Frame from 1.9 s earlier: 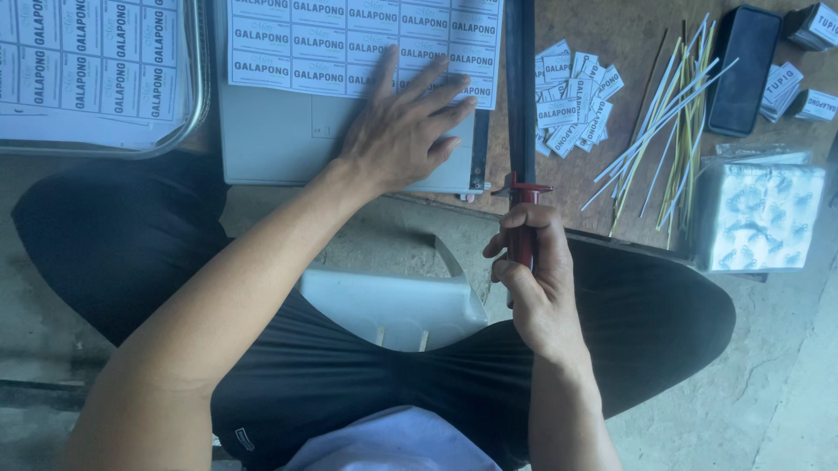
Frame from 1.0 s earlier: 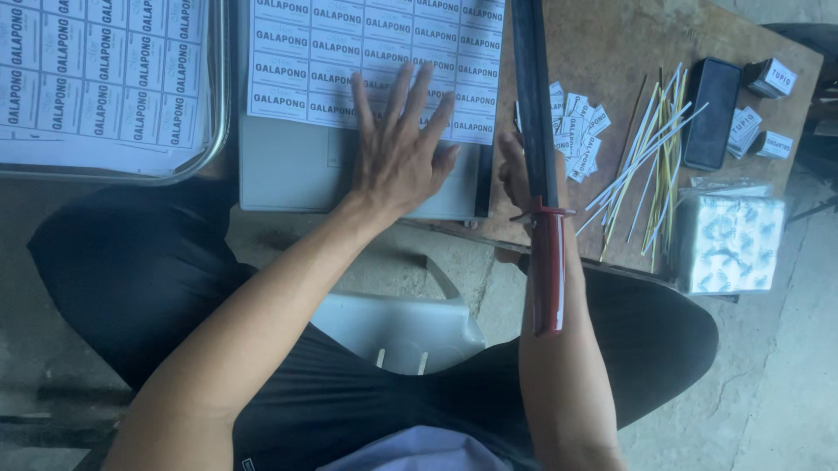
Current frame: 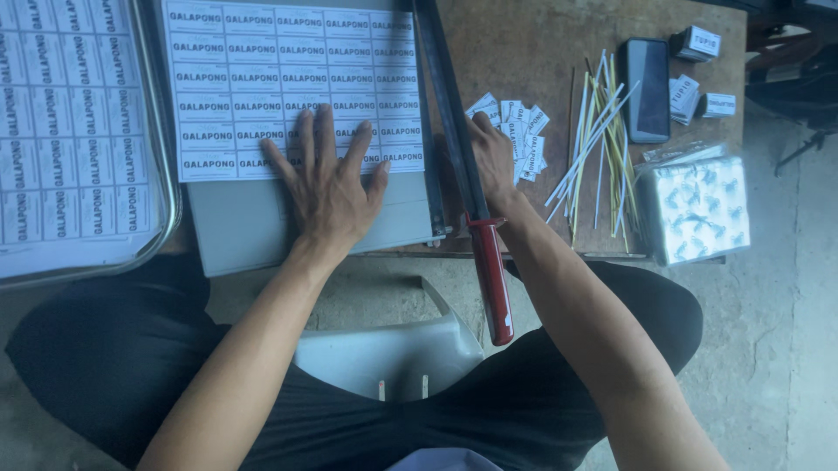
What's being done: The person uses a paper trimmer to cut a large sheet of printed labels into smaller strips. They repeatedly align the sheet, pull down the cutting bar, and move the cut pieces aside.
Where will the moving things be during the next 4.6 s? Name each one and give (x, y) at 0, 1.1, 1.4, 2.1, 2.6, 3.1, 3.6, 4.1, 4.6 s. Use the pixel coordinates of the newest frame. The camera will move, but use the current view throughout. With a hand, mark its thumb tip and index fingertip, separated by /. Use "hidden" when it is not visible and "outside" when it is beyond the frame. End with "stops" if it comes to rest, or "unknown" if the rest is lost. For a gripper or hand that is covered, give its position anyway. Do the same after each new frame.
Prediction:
printed GALAPONG label sheet: (296, 89) (355, 126) (356, 99) (352, 92) (346, 96) (350, 124) (350, 126) (349, 119) (323, 137)
trimmer cutting bar with red handle: (469, 177) (470, 155) (486, 158) (480, 167) (466, 175) (463, 185) (466, 188) (446, 179) (466, 175)
left hand: (388, 169)/(367, 129) (418, 132)/(389, 16) (405, 122)/(403, 7) (413, 114)/(401, 5) (415, 152)/(415, 112) (419, 218)/(427, 197) (422, 219)/(428, 195) (415, 203)/(423, 191) (375, 122)/(355, 76)
right hand: (448, 146)/(444, 144) (501, 288)/(470, 244) (485, 309)/(495, 271) (488, 311)/(490, 294) (474, 316)/(478, 294) (478, 314)/(478, 281) (486, 315)/(485, 281) (453, 296)/(446, 279) (437, 138)/(446, 123)

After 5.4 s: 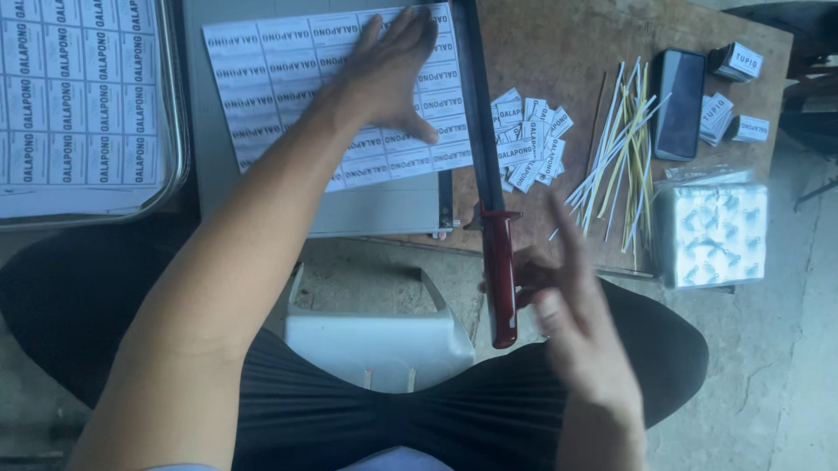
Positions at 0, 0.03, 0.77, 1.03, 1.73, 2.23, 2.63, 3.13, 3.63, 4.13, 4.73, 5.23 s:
printed GALAPONG label sheet: (343, 99) (341, 97) (326, 83) (327, 83) (330, 84) (331, 91) (330, 92) (323, 80) (327, 82) (338, 118) (376, 114) (371, 82)
trimmer cutting bar with red handle: (488, 177) (488, 177) (478, 174) (476, 176) (472, 181) (463, 184) (460, 186) (445, 172) (458, 162) (458, 162) (486, 164) (481, 146)
left hand: (426, 149)/(427, 22) (422, 148)/(428, 21) (424, 133)/(431, 16) (426, 130)/(427, 26) (420, 178)/(434, 146) (417, 175)/(434, 149) (417, 174)/(433, 149) (418, 175)/(434, 148) (403, 174)/(383, 122) (377, 175)/(352, 164) (439, 125)/outside (428, 117)/outside
right hand: (531, 289)/(543, 207) (513, 296)/(523, 216) (486, 322)/(480, 280) (485, 326)/(479, 283) (479, 316)/(476, 276) (475, 318)/(473, 274) (474, 317)/(472, 272) (447, 300)/(450, 270) (476, 128)/(502, 95) (614, 149)/(627, 115) (512, 304)/(493, 245) (489, 309)/(486, 280)

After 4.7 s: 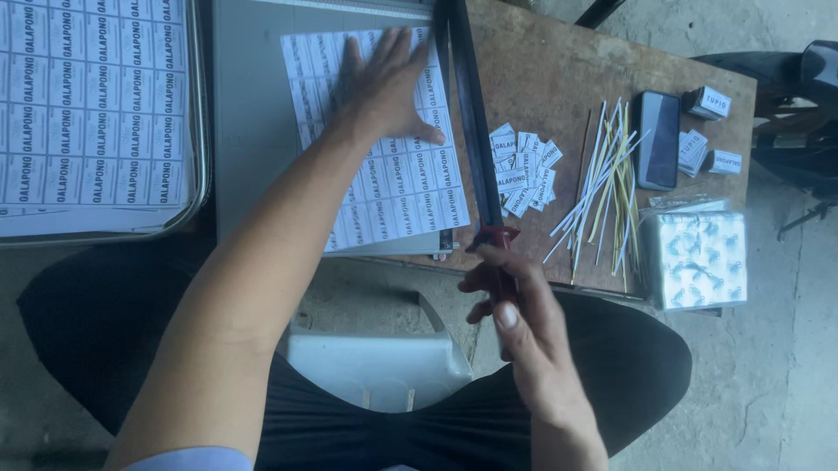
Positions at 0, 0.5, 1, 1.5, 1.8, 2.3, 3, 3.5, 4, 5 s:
printed GALAPONG label sheet: (377, 139) (373, 109) (373, 111) (374, 125) (372, 132) (369, 126) (344, 132) (355, 144) (371, 108) (373, 107)
trimmer cutting bar with red handle: (483, 177) (479, 163) (480, 173) (474, 186) (465, 193) (442, 186) (481, 188) (481, 188) (478, 183) (468, 188)
left hand: (436, 148)/(420, 36) (426, 141)/(429, 28) (428, 140)/(430, 32) (421, 227)/(435, 208) (423, 235)/(435, 213) (423, 232)/(433, 210) (387, 165)/(359, 116) (410, 182)/(395, 119) (429, 153)/(414, 63) (430, 146)/(423, 74)
right hand: (510, 307)/(490, 256) (488, 314)/(484, 288) (486, 321)/(483, 294) (488, 316)/(485, 282) (489, 317)/(485, 281) (445, 312)/(441, 288) (467, 144)/(468, 141) (583, 226)/(602, 178) (471, 306)/(476, 270) (472, 321)/(469, 288)

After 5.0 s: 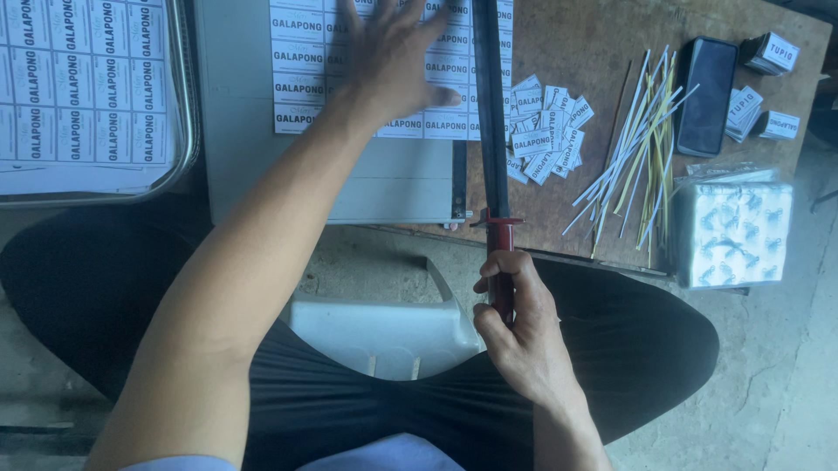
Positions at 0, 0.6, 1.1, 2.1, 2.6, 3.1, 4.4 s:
printed GALAPONG label sheet: (393, 59) (398, 68) (398, 72) (400, 58) (396, 37) (432, 30) (433, 33)
trimmer cutting bar with red handle: (495, 164) (499, 170) (500, 170) (487, 157) (508, 137) (508, 137) (498, 139)
left hand: (456, 108)/(453, 19) (440, 169)/(453, 140) (441, 168)/(452, 141) (444, 168)/(455, 140) (354, 104)/(332, 20) (387, 93)/(367, 12) (394, 107)/(368, 12)
right hand: (486, 311)/(487, 276) (487, 307)/(490, 271) (487, 306)/(489, 273) (472, 293)/(473, 264) (518, 127)/(539, 96) (543, 219)/(559, 160) (474, 300)/(469, 250)

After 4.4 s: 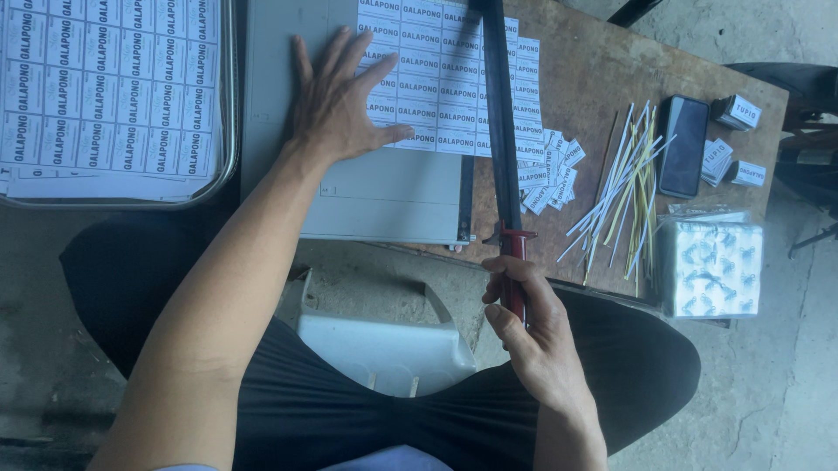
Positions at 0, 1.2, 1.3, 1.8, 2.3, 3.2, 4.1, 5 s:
printed GALAPONG label sheet: (448, 81) (449, 88) (449, 88) (449, 84) (451, 74) (485, 81) stops
trimmer cutting bar with red handle: (505, 173) (487, 170) (487, 170) (486, 168) (530, 162) (515, 174) (511, 179) (510, 181)
left hand: (411, 142)/(392, 62) (411, 141)/(394, 60) (411, 140)/(393, 60) (410, 140)/(394, 59) (408, 133)/(383, 48) (430, 144)/(414, 62) stops
right hand: (491, 313)/(486, 267) (470, 307)/(472, 291) (469, 307)/(471, 292) (468, 308)/(472, 291) (592, 307)/(543, 260) (505, 311)/(518, 283) (497, 317)/(510, 288) (500, 319)/(510, 289)

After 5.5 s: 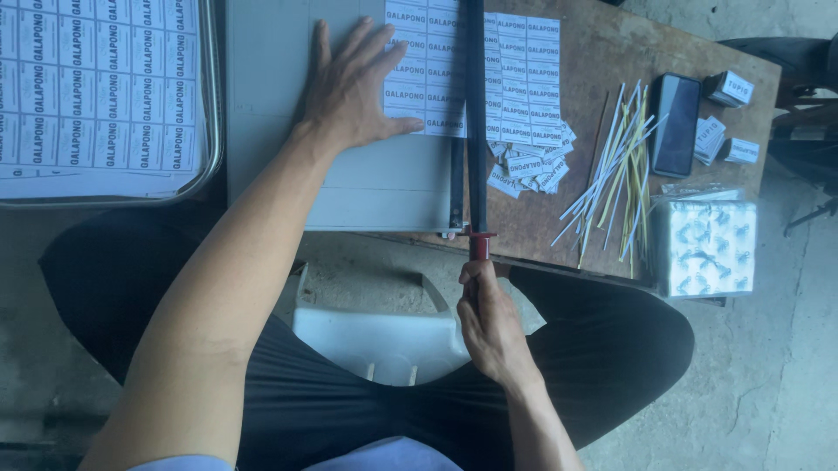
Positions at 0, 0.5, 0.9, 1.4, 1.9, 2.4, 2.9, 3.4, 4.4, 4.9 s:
printed GALAPONG label sheet: (465, 71) (467, 69) (466, 70) (506, 64) stops
trimmer cutting bar with red handle: (477, 160) (476, 157) (512, 150) (503, 151) (499, 156) (495, 159) (494, 161) (493, 161) (473, 160) (472, 157)
left hand: (420, 133)/(401, 46) (419, 135)/(401, 47) (414, 130)/(396, 51) (440, 123)/(432, 47) (441, 124)/(434, 46) (441, 124)/(434, 45) (443, 127)/(434, 45) (445, 129)/(434, 44) (441, 123)/(436, 45) (442, 122)/(437, 41)
right hand: (467, 304)/(466, 279) (463, 301)/(461, 278) (537, 291)/(519, 251) (491, 284)/(501, 266) (487, 290)/(498, 274) (482, 297)/(493, 277) (481, 296)/(490, 276) (482, 300)/(492, 278) (459, 305)/(459, 288) (455, 298)/(458, 287)

